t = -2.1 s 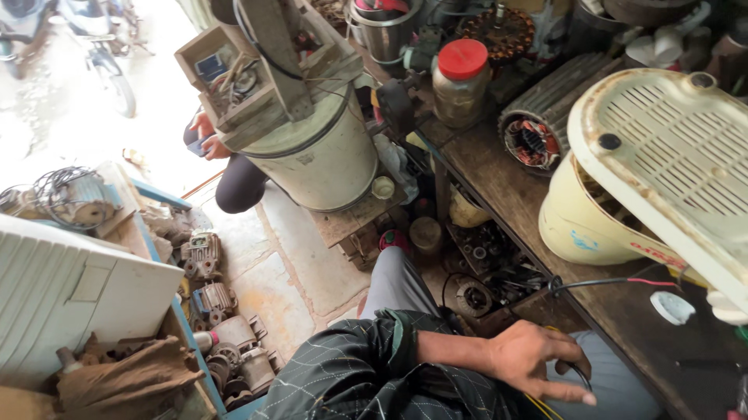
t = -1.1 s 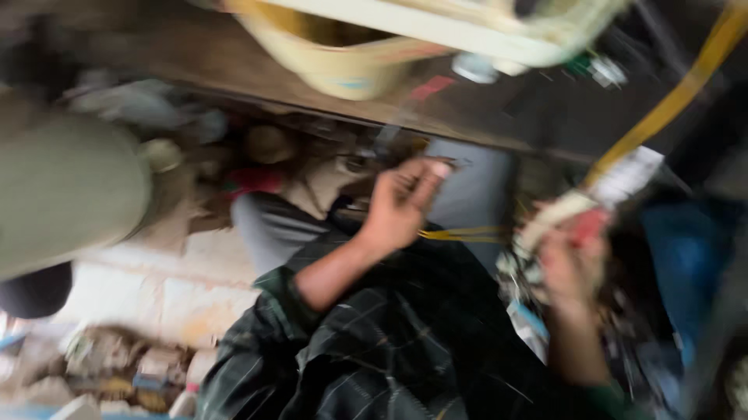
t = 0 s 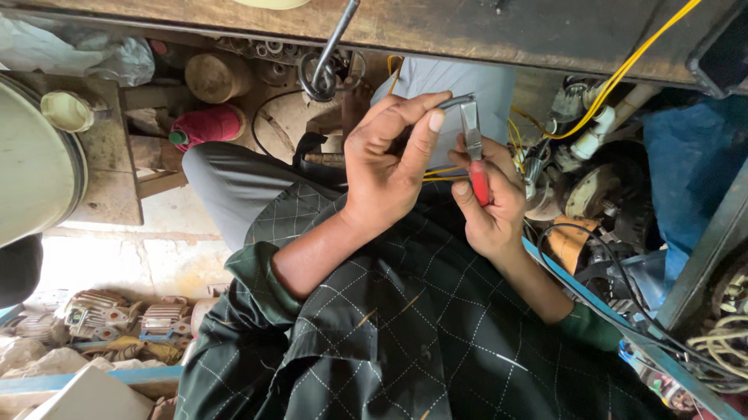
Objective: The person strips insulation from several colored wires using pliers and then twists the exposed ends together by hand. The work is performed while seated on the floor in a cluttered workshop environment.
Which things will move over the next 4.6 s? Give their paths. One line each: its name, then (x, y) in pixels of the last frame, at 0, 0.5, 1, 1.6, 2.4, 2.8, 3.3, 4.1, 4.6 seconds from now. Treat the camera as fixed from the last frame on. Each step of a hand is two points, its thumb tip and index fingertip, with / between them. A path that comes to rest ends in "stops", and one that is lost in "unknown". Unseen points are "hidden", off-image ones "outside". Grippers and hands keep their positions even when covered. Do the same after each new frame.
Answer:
pliers with red and cream handles: (475, 152) (475, 154) (472, 169) (463, 144) (469, 149) (449, 149) (438, 171) (437, 167) (474, 140)
short black cable: (450, 103) (449, 111) (444, 144) (431, 107) (430, 170) (410, 143) (397, 158) (398, 144) (408, 115)
left hand: (440, 119)/(442, 97) (435, 121)/(444, 110) (431, 129)/(435, 138) (428, 112)/(419, 109) (425, 153)/(421, 176) (400, 153)/(412, 145) (391, 167)/(397, 159) (382, 150)/(393, 141) (395, 129)/(410, 113)
right hand: (457, 182)/(459, 153) (455, 175)/(458, 165) (455, 214)/(454, 195) (448, 174)/(463, 148) (459, 140)/(479, 134) (442, 175)/(451, 147) (427, 196)/(441, 182) (424, 191)/(426, 174) (433, 164)/(438, 141)

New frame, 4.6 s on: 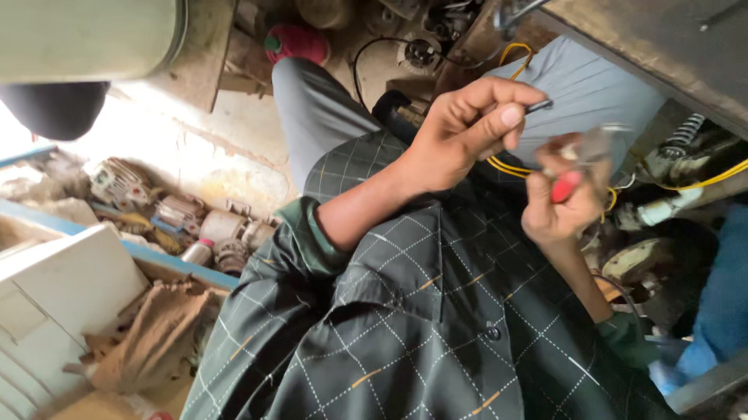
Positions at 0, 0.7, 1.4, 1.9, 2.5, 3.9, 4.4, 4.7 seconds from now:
pliers with red and cream handles: (581, 160) (607, 145) (632, 131) (618, 93) (547, 168) (521, 153) (525, 160) (529, 157)
short black cable: (534, 107) (570, 93) (603, 80) (577, 80) (499, 98) (484, 109) (490, 113) (492, 111)
left hand: (514, 117)/(535, 107) (586, 109)/(581, 113) (583, 102)/(591, 86) (564, 91)/(575, 82) (487, 106)/(504, 91) (487, 68)/(511, 76) (500, 74)/(519, 84) (502, 77)/(520, 79)
right hand: (528, 168)/(539, 147) (611, 107)/(601, 95) (604, 88)/(603, 88) (565, 94)/(583, 90) (530, 192)/(550, 178) (508, 178)/(522, 160) (509, 186)/(529, 167) (510, 183)/(533, 157)

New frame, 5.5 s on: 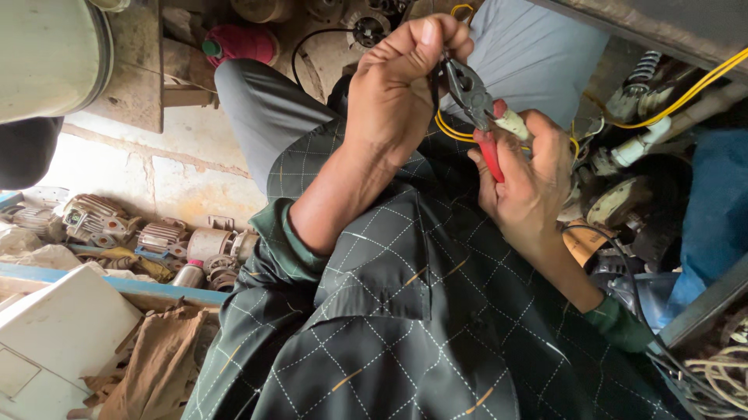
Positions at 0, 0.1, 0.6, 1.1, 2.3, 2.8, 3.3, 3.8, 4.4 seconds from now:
pliers with red and cream handles: (483, 117) (482, 117) (481, 117) (511, 129) (571, 78) (544, 64) (526, 72) (540, 61) (534, 60)
short black cable: (436, 72) (435, 71) (432, 46) (483, 46) (491, 108) (482, 99) (476, 118) (478, 82) (473, 75)
left hand: (430, 26)/(457, 29) (427, 23)/(454, 29) (418, 7)/(443, 15) (463, 70)/(480, 50) (479, 99)/(477, 109) (467, 87)/(472, 108) (471, 104)/(465, 122) (464, 77)/(463, 96) (464, 72)/(467, 83)
right hand: (472, 151)/(492, 118) (471, 152)/(489, 123) (469, 151)/(487, 127) (492, 156)/(512, 136) (507, 122)/(507, 113) (498, 108)/(497, 99) (492, 120)/(492, 110) (487, 85)/(492, 71) (476, 85)/(491, 68)

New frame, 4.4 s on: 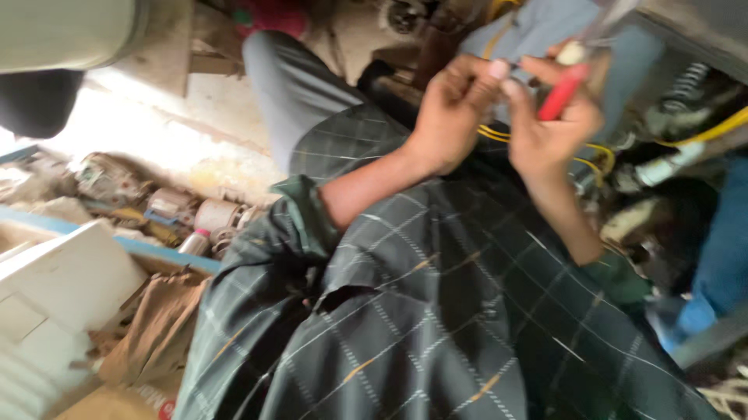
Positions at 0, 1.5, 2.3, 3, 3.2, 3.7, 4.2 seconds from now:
pliers with red and cream handles: (577, 64) (597, 65) (491, 84) hidden hidden hidden hidden
short black cable: (510, 73) (511, 82) (476, 71) (539, 51) (554, 46) (561, 30) hidden
left hand: (501, 69)/(502, 82) (495, 91)/(500, 93) (465, 63)/(481, 85) (526, 83)/(538, 76) (547, 58)/(561, 49) (562, 50)/(567, 37) (600, 59)/(605, 28)
right hand: (511, 85)/(530, 69) (511, 89)/(525, 82) (479, 88)/(494, 86) (553, 79)/(575, 44) (399, 129)/(393, 103) (325, 187)/(319, 180) (331, 186)/(328, 182)

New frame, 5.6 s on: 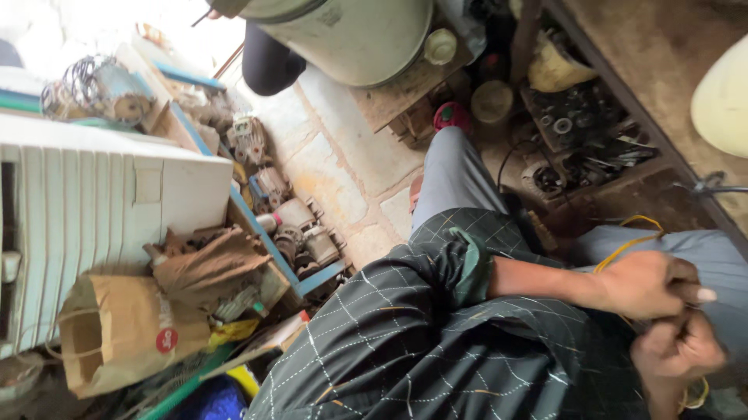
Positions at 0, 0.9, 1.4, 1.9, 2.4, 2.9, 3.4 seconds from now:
short black cable: hidden hidden (684, 312) (665, 325) (641, 341) (678, 241) (686, 256)
left hand: (689, 313)/(694, 302) (693, 310)/(677, 305) (713, 319)/(694, 313) (703, 375)/(688, 358) (664, 354)/(652, 338) (647, 232)/(646, 226) (667, 238)/(661, 227)
right hand: (675, 320)/(667, 328) (670, 314)/(653, 313) (675, 317)/(658, 321) (665, 330)/(658, 329) (636, 351)/(628, 354) outside outside

